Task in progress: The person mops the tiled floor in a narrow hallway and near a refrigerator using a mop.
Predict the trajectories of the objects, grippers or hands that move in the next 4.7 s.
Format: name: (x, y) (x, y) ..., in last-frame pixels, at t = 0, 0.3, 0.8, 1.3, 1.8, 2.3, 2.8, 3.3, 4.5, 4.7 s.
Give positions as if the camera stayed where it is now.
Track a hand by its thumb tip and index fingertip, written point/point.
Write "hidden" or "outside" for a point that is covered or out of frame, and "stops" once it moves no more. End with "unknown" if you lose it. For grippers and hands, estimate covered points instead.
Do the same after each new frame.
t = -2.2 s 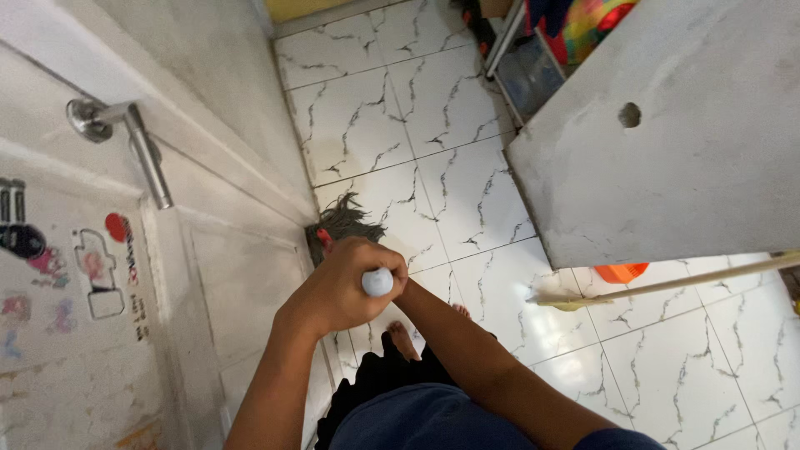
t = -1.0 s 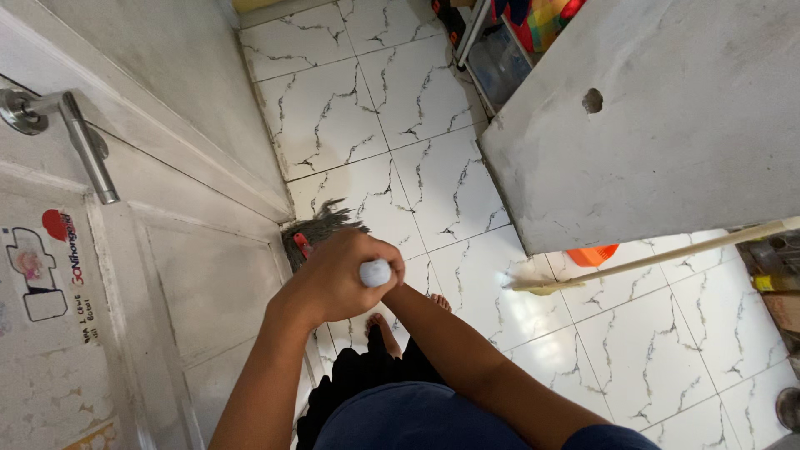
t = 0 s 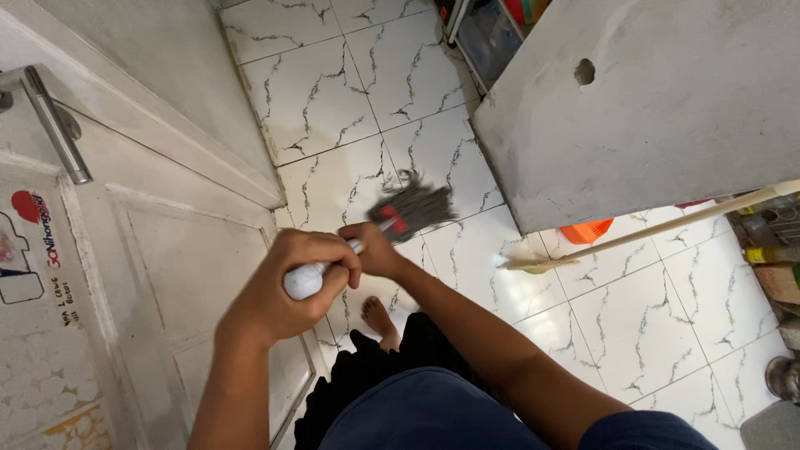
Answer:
grey string mop with white handle: (372, 234) (319, 247) (456, 229) (405, 222) (442, 191) (541, 203) (532, 158) (542, 200) (394, 349) (426, 353)
left hand: (344, 275)/(349, 284) (404, 271)/(401, 276) (462, 284)/(468, 292) (415, 262)/(416, 273) (500, 252)/(499, 253) (550, 226)/(557, 232) (578, 230)/(583, 231) (577, 181)/(587, 191) (511, 399)/(502, 397) (522, 443)/(523, 444)
right hand: (342, 261)/(346, 252) (335, 273)/(333, 265) (427, 249)/(434, 248) (368, 229)/(388, 235) (410, 229)/(415, 229) (481, 234)/(484, 223) (491, 185)/(502, 190) (493, 211)/(493, 207) (396, 343)/(386, 337) (417, 351)/(405, 346)

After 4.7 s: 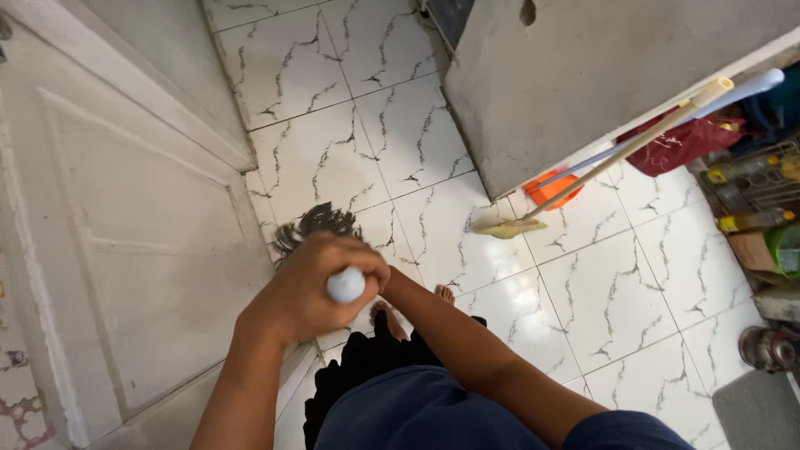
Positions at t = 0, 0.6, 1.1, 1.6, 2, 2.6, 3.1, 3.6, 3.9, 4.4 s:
grey string mop with white handle: (320, 238) (416, 234) (308, 274) (453, 226) (429, 223) (391, 264) (468, 155) (495, 163) (505, 113) (529, 96)
left hand: (378, 288)/(380, 290) (374, 297)/(380, 301) (393, 283)/(392, 286) (446, 304)/(452, 307) (401, 249)/(407, 260) (429, 239)/(431, 246) (468, 206)/(473, 209) (550, 88)/(554, 102) (565, 134)/(567, 134) (569, 95)/(573, 100)
right hand: (333, 260)/(322, 256) (378, 259)/(385, 258) (338, 273)/(329, 275) (420, 250)/(429, 250) (376, 248)/(382, 241) (356, 245)/(349, 245) (424, 188)/(436, 193) (445, 178)/(440, 161) (459, 153)/(463, 152) (476, 145)/(484, 141)

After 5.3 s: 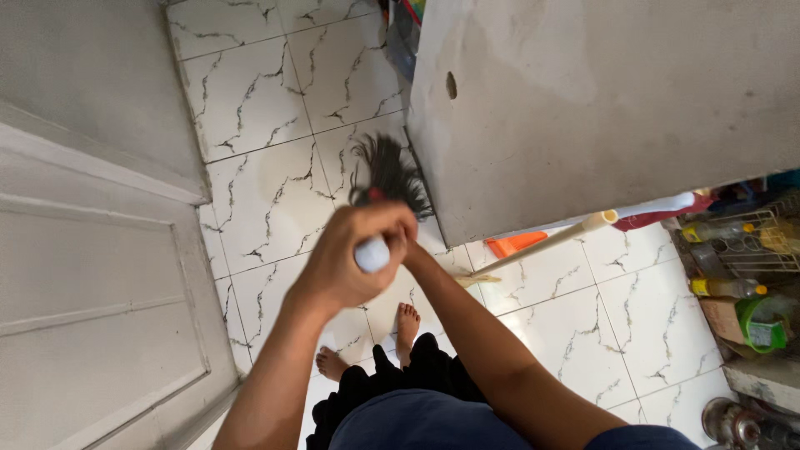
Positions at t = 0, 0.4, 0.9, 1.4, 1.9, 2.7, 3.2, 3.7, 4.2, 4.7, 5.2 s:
grey string mop with white handle: (378, 204) (388, 260) (403, 258) (372, 269) (354, 269) (372, 232) (386, 218) (397, 238) (411, 231) (408, 252) (405, 285)
yellow straw broom: (525, 252) (525, 252) (503, 254) (408, 227) (325, 130) stops
left hand: (401, 242)/(407, 242) (438, 181)/(438, 182) (450, 180)/(452, 183) (401, 190)/(405, 192) (381, 211)/(393, 213) (406, 309)/(414, 303) (394, 348)/(398, 347) (371, 302)/(385, 304) (420, 327)/(430, 327) (388, 313)/(397, 320) (385, 369)/(392, 372)
right hand: (355, 233)/(355, 222) (403, 264)/(415, 250) (517, 252)/(525, 239) (434, 253)/(423, 244) (338, 280)/(337, 264) (360, 247)/(374, 244) (354, 214)/(372, 223) (362, 241)/(377, 246) (383, 234)/(397, 241) (369, 263)/(379, 254) (376, 277)/(390, 285)

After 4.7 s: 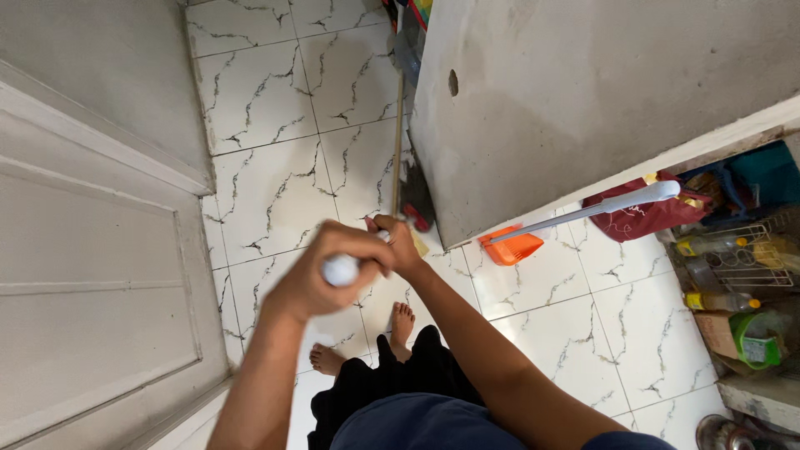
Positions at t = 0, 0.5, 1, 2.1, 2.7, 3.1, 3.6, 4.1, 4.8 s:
grey string mop with white handle: (400, 224) (395, 257) (374, 393) (391, 259) (399, 265) (402, 275) (356, 365) (195, 448) (368, 402)
left hand: (376, 264)/(384, 271) (370, 322)/(377, 325) outside (397, 356)/(409, 351) (409, 363)/(416, 363) (379, 352)/(393, 354) (263, 445)/outside outside outside
right hand: (362, 242)/(373, 234) (368, 257)/(382, 265) (352, 362)/(352, 357) (370, 261)/(387, 266) (374, 268)/(390, 277) (372, 287)/(387, 289) (321, 352)/(331, 352) (219, 427)/(214, 411) (350, 379)/(358, 382)

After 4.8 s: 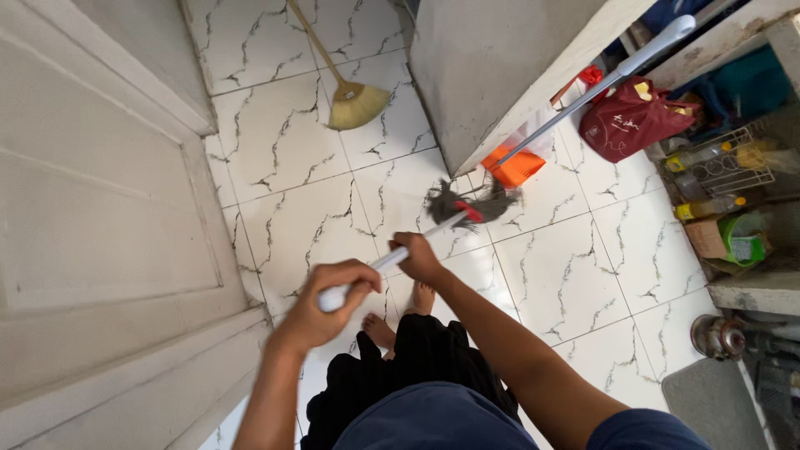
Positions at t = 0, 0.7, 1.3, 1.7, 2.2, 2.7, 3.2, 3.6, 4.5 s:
grey string mop with white handle: (422, 236) (324, 269) (397, 248) (265, 306) (330, 274) (298, 286) (269, 296) (396, 244) (270, 312)
left hand: (371, 288)/(381, 289) (370, 329)/(377, 335) (361, 325)/(370, 326) (346, 350)/(349, 351) (78, 388)/(98, 376) (61, 367)/(70, 373) (316, 362)/(319, 367) (370, 323)/(377, 321) (344, 373)/(352, 375)
right hand: (392, 250)/(400, 252) (322, 293)/(316, 289) (371, 261)/(380, 264) (274, 314)/(270, 306) (267, 291)/(289, 285) (241, 296)/(262, 295) (284, 313)/(292, 317) (370, 263)/(383, 265) (286, 338)/(294, 333)

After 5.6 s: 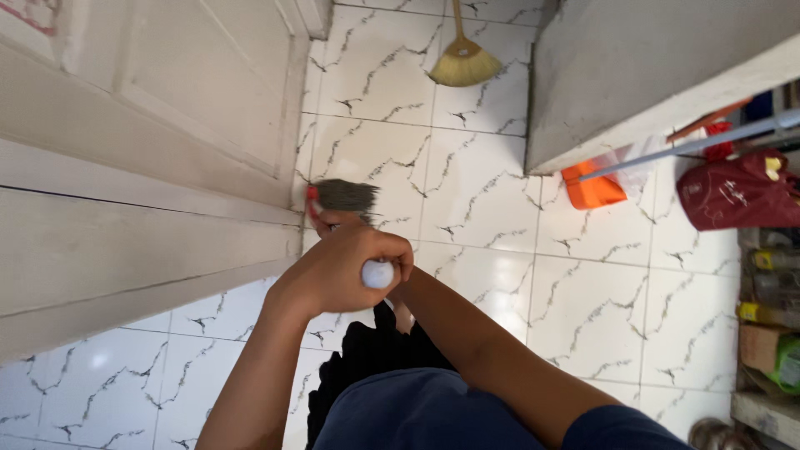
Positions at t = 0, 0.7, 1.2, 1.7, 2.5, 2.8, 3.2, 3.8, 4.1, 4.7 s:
grey string mop with white handle: (325, 215) (520, 298) (392, 323) (361, 333) (428, 310) (355, 285) (486, 323) (483, 311) (420, 298) (554, 318)
left hand: (394, 273)/(401, 273) (495, 382)/(508, 383) (361, 436)/(367, 444) outside (392, 402)/(397, 411) (414, 382)/(435, 379) (469, 418)/(482, 426) (463, 391)/(471, 398) (493, 400)/(508, 398) (522, 400)/(536, 409)
right hand: (327, 239)/(325, 224) (472, 305)/(490, 301) (342, 320)/(359, 323) (330, 321)/(348, 338) (375, 313)/(389, 310) (344, 306)/(346, 293) (426, 318)/(435, 318) (417, 318)/(425, 307) (395, 298)/(399, 293) (486, 312)/(495, 316)

